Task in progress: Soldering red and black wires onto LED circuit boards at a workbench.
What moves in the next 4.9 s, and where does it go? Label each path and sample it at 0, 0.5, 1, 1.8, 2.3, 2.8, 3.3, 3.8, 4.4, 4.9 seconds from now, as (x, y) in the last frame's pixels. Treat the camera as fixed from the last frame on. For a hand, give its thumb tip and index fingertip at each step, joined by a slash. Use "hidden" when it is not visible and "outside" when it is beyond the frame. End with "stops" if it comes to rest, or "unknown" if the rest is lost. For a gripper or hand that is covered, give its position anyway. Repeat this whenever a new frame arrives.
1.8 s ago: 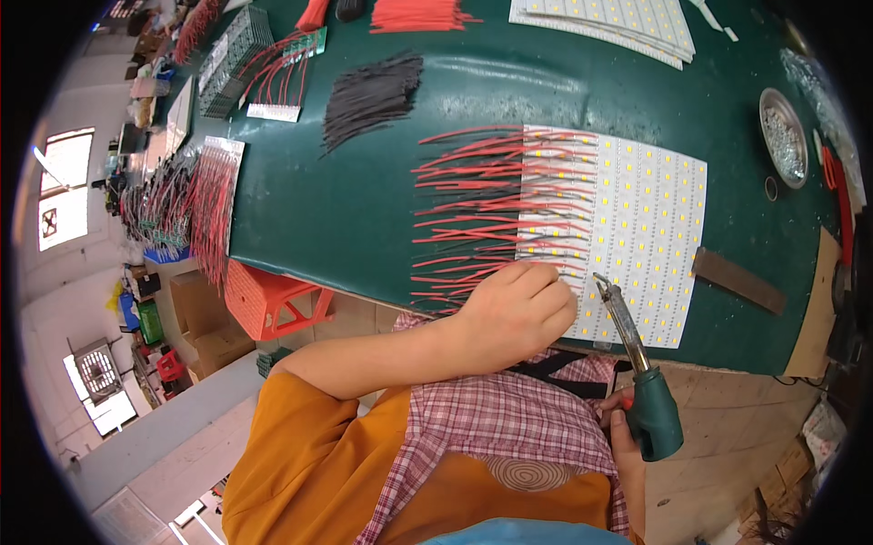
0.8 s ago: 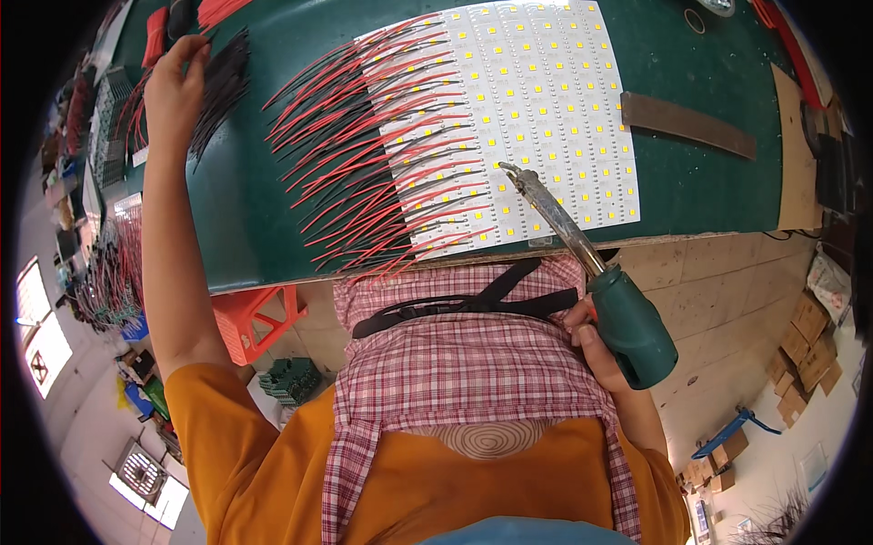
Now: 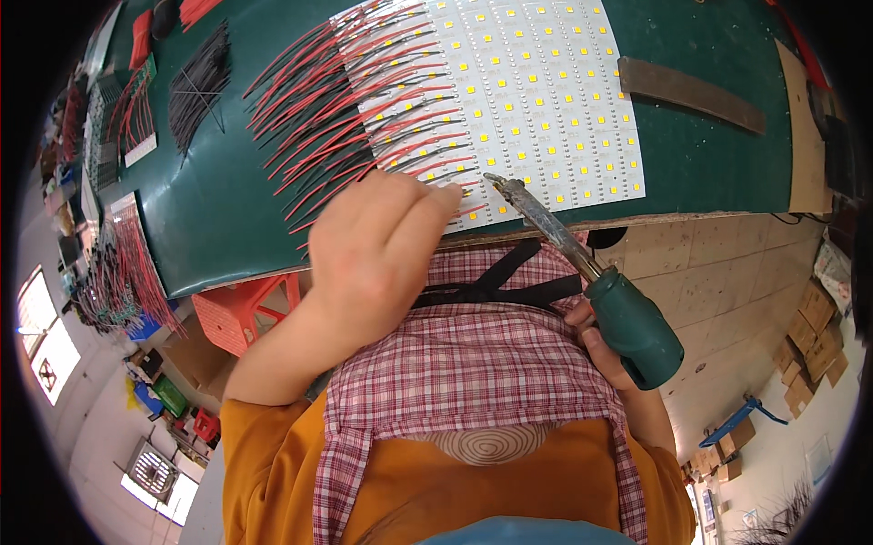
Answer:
green soldering gun: (608, 287) (608, 299) (600, 300) (608, 298) (592, 291) (605, 292) (602, 306) (597, 306) (613, 291) (612, 306)
small bunch of black wires: (389, 204) (404, 214) (406, 214) (398, 219) (400, 210) (400, 211) (405, 230) (407, 231) hidden hidden
left hand: (424, 220)/(447, 193) (448, 223)/(460, 194) (451, 222)/(465, 196) (435, 221)/(456, 199) (449, 221)/(466, 191) (443, 216)/(462, 191) (442, 233)/(466, 212) (449, 243)/(469, 213) (458, 251)/(473, 219) (459, 249)/(474, 218)
right hand: (570, 325)/(578, 299) (573, 329)/(580, 309) (578, 325)/(581, 308) (571, 336)/(576, 313) (574, 326)/(572, 304) (570, 331)/(575, 303) (575, 332)/(579, 318) (573, 334)/(576, 316) (581, 332)/(580, 316) (572, 347)/(578, 325)

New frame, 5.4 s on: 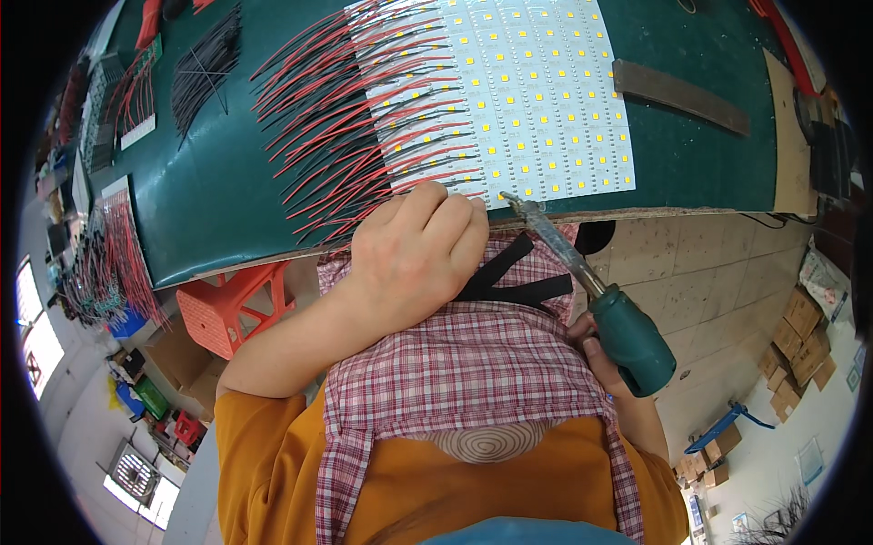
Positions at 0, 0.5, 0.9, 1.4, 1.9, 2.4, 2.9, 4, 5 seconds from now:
green soldering gun: (611, 302) (641, 277) (811, 111) (790, 122) (741, 130) (712, 132) (707, 139) (690, 145) (647, 130)
small bunch of black wires: hidden hidden (180, 129) (213, 33) hidden hidden hidden hidden hidden
small bunch of red wires: hidden hidden hidden hidden hidden outside outside (418, 87) (414, 3)
right hand: (572, 335)/(575, 314) (602, 319)/(607, 289) (762, 135)/(770, 114) (756, 165)/(762, 138) (702, 180)/(709, 150) (673, 184)/(678, 151) (667, 195)/(671, 156) (659, 200)/(657, 168) (597, 189)/(600, 151)

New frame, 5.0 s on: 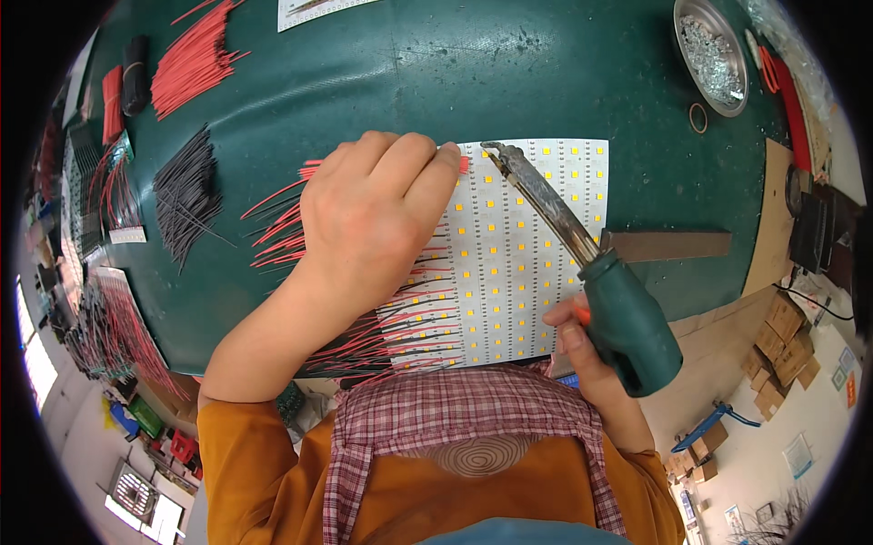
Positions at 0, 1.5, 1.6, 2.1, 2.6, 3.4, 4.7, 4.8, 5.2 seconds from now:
green soldering gun: (604, 272) (594, 274) (594, 271) (589, 265) (605, 263) (590, 290) (582, 309) (580, 309) (573, 305)
small bunch of red wires: (386, 166) (381, 164) (382, 167) (385, 169) (387, 169) (388, 194) (395, 228) (397, 224) (397, 217)
left hand: (432, 181)/(445, 155) (426, 172)/(443, 148) (431, 180)/(443, 152) (432, 177)/(448, 146) (429, 178)/(445, 148) (426, 203)/(447, 182) (427, 239)/(457, 214) (429, 233)/(455, 212) (433, 222)/(454, 200)
right hand: (551, 330)/(558, 296) (546, 335)/(546, 314) (545, 333)/(545, 312) (544, 342)/(543, 312) (547, 335)/(548, 314) (540, 350)/(540, 329) (539, 362)/(552, 332) (537, 365)/(554, 330) (550, 352)/(547, 329)

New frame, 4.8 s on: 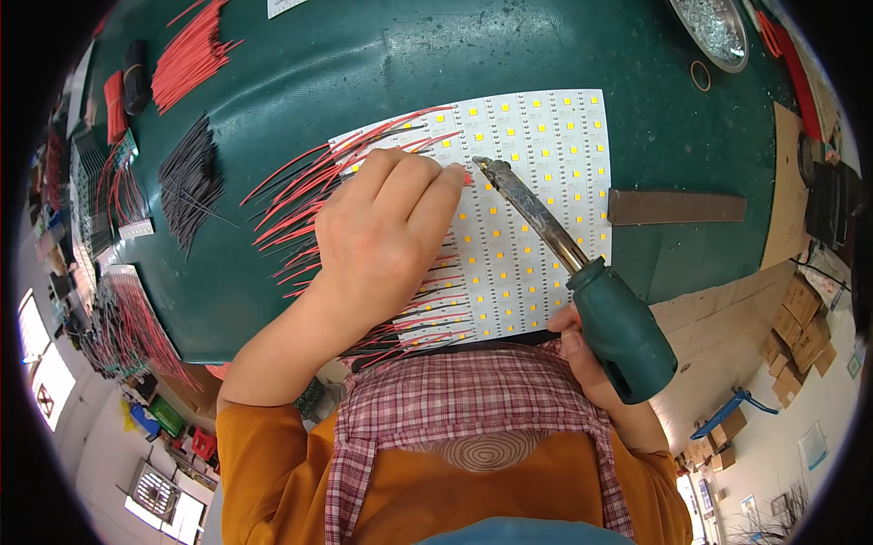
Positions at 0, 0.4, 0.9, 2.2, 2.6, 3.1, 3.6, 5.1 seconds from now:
green soldering gun: (593, 279) (586, 275) (611, 275) (614, 295) (597, 302) (585, 303) (596, 308) (596, 317)
small bunch of red wires: (396, 191) (395, 185) (395, 184) (396, 206) (399, 220) (401, 215) (401, 217) (408, 236)
left hand: (430, 199)/(454, 175) (434, 189)/(453, 164) (438, 194)/(456, 164) (441, 218)/(456, 188) (437, 215)/(462, 199) (445, 229)/(461, 200) (445, 227)/(461, 198) (451, 253)/(467, 225)
right hand: (551, 340)/(568, 302) (564, 326)/(561, 301) (557, 332)/(558, 313) (557, 348)/(557, 328) (556, 350)/(563, 320) (555, 346)/(556, 330) (552, 355)/(566, 324) (557, 360)/(564, 330)

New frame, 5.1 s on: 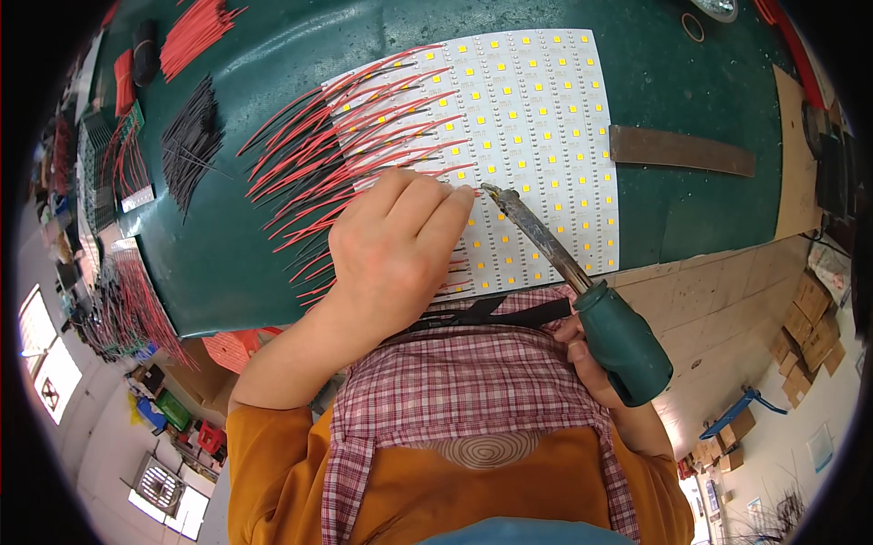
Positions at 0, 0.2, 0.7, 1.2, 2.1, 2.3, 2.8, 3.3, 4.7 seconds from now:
green soldering gun: (597, 301) (596, 304) (589, 293) (590, 273) (608, 286) (604, 287) (612, 291) (606, 297) (633, 270)
small bunch of red wires: (404, 206) (406, 208) (403, 193) (401, 178) (407, 189) (407, 192) hidden hidden hidden
left hand: (447, 224)/(463, 194) (450, 223)/(467, 195) (444, 199)/(466, 180) (445, 183)/(465, 165) (448, 201)/(474, 183) (449, 198)/(475, 178) (448, 202)/(476, 177) (446, 215)/(472, 191) outside
right hand: (557, 345)/(565, 315) (558, 344)/(565, 315) (571, 327)/(571, 312) (564, 324)/(563, 302) (563, 335)/(567, 314) (567, 331)/(569, 311) (569, 336)/(579, 305) (571, 337)/(572, 315) (588, 317)/(594, 286)

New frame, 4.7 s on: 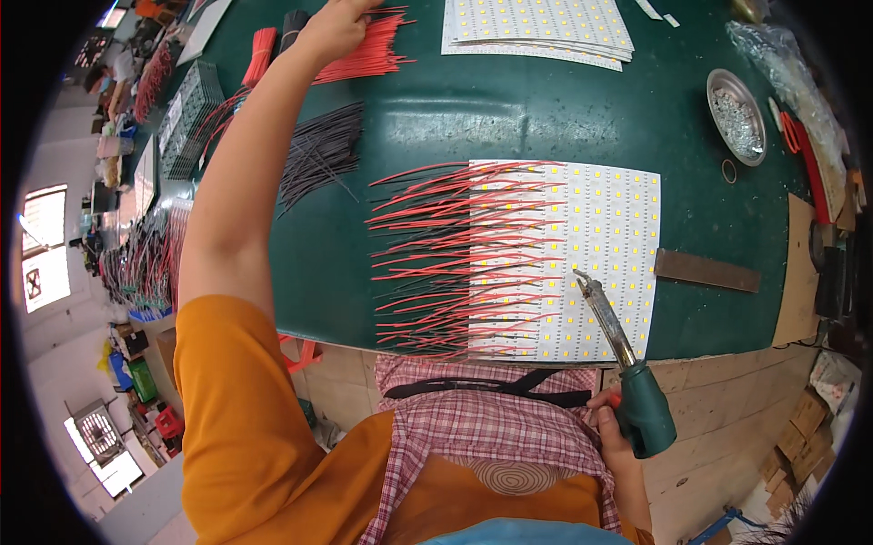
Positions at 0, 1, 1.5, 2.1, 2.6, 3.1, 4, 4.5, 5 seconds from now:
green soldering gun: (637, 377) (634, 386) (630, 387) (612, 409) (605, 412) (620, 408) (604, 418) (618, 407) (619, 401)
few red wires: hidden hidden (408, 80) (503, 323) (502, 321) (501, 319) (503, 328) stops
left hand: (362, 12)/outside (368, 24)/(366, 21) (414, 68)/(426, 65) (524, 328)/(539, 313) unknown
right hand: (598, 408)/(606, 386) (588, 415)/(599, 396) (588, 415)/(596, 398) (580, 430)/(586, 416) (582, 429)/(588, 416) (582, 433)/(588, 421) (583, 431)/(586, 424) (577, 433)/(584, 415) (586, 430)/(591, 410)

